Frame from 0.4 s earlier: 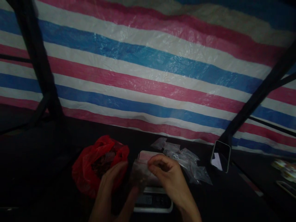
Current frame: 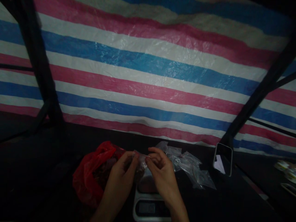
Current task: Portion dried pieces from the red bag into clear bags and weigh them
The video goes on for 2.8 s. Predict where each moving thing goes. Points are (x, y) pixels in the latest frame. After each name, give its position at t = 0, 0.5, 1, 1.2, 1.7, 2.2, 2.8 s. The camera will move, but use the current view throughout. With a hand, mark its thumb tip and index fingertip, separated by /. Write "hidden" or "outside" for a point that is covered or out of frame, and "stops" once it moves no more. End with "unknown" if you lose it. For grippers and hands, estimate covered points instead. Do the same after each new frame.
small clear zip bag: (141, 165) (128, 164) (120, 168) (118, 170) (136, 152) stops
small clear zip bag: (161, 146) (161, 146) (161, 146) (161, 146) (160, 147) (159, 147) (126, 177)
left hand: (141, 154)/(141, 160) (135, 156)/(137, 159) (131, 160)/(135, 162) (123, 163)/(131, 157) (106, 192)/(122, 186) (116, 195)/(131, 192) (137, 185)/(124, 163)
right hand: (144, 158)/(147, 150) (140, 154)/(144, 147) (134, 159)/(141, 148) (138, 154)/(145, 148) (152, 139)/(152, 139) (156, 147)/(159, 142) (139, 169)/(135, 175)

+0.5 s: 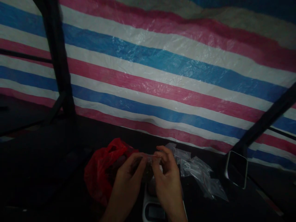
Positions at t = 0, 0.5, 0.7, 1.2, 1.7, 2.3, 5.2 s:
small clear zip bag: (148, 166) (143, 170) (142, 173) (149, 152) stops
small clear zip bag: (171, 147) (171, 147) (171, 147) (170, 148) (169, 149) (142, 179) hidden
left hand: (149, 157)/(150, 159) (145, 160)/(148, 163) (137, 162)/(144, 157) (122, 192)/(139, 188) (131, 195)/(147, 195) (151, 188)/(140, 163) unknown
right hand: (153, 155)/(156, 148) (148, 160)/(154, 149) (153, 155)/(160, 149) (162, 140)/(162, 139) (165, 148)/(167, 143) (153, 171)/(150, 176) (120, 166)/(109, 156)

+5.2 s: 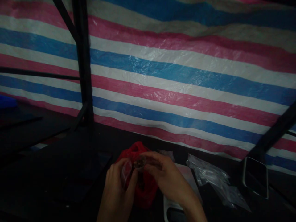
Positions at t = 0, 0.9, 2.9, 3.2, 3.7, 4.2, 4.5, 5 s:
small clear zip bag: hidden (123, 184) (119, 188) (126, 184) (128, 184) (127, 186) (127, 186) (129, 187)
small clear plastic scoop cup: (141, 162) (130, 176) hidden (142, 168) (140, 174) (133, 178) stops
right hand: (144, 168)/(135, 159) (138, 175)/(120, 178) unknown

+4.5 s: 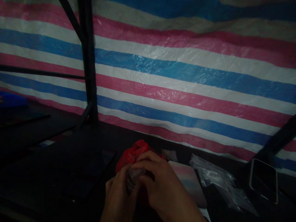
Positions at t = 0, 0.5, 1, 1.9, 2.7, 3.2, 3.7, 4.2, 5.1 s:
small clear zip bag: (131, 183) (133, 185) (137, 189) (117, 176) (136, 177) (138, 182) (136, 179) (120, 176) (126, 171)
small clear plastic scoop cup: (137, 174) (136, 175) (141, 182) hidden (146, 169) (143, 175) (143, 171) (145, 166) (148, 161)
left hand: (139, 175)/(137, 172) (142, 177)/(136, 167) (142, 185)/(142, 177) (129, 165)/(127, 167) (140, 174)/(136, 168) (144, 176)/(139, 168) (141, 175)/(138, 165) (130, 169)/(124, 165) (132, 169)/(127, 160)
right hand: (144, 182)/(121, 177) (143, 182)/(119, 176) (149, 192)/(125, 188) unknown

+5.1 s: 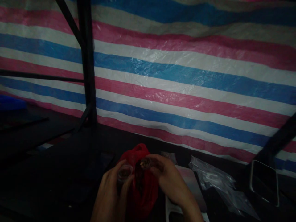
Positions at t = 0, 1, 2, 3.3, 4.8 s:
small clear zip bag: (124, 175) (130, 173) (130, 178) (127, 178) (103, 182)
small clear plastic scoop cup: (147, 163) (141, 166) (145, 171) (143, 173) (141, 167)
red plastic bag of dried pieces: (140, 177) (140, 177) (140, 177) (140, 177) (132, 182)
left hand: (130, 172)/(125, 163) (132, 174)/(128, 159) (137, 175)/(125, 155) (127, 181)/(120, 156) (114, 169)/(113, 178)
right hand: (150, 170)/(141, 160) (143, 174)/(134, 160) (141, 177)/(132, 176) (152, 182)/(139, 168) (154, 166)/(141, 168)

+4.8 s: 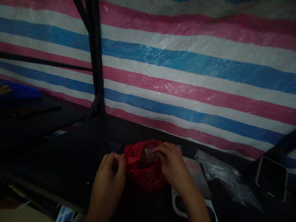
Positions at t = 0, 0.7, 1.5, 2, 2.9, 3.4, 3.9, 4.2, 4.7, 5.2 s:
small clear zip bag: (115, 165) (115, 170) (130, 161) (133, 165) (138, 170) (136, 171) (132, 169) (136, 169) (135, 169) (144, 165)
small clear plastic scoop cup: (149, 155) (156, 150) (156, 156) (151, 150) (145, 158) (152, 150) (150, 153) (145, 150) (144, 152) hidden
red plastic bag of dried pieces: (142, 166) (146, 165) (148, 164) (141, 163) (145, 159) stops
left hand: (125, 154)/(124, 163) (125, 158)/(122, 161) (140, 152)/(131, 144) unknown
right hand: (161, 155)/(149, 156) (161, 152)/(158, 147) (156, 159)/(151, 158) (149, 152)/(146, 150) (148, 154)/(146, 152) (149, 155)/(146, 146) (149, 148)/(149, 146) (143, 159)/(142, 143) (146, 154)/(144, 151) (160, 162)/(155, 165)

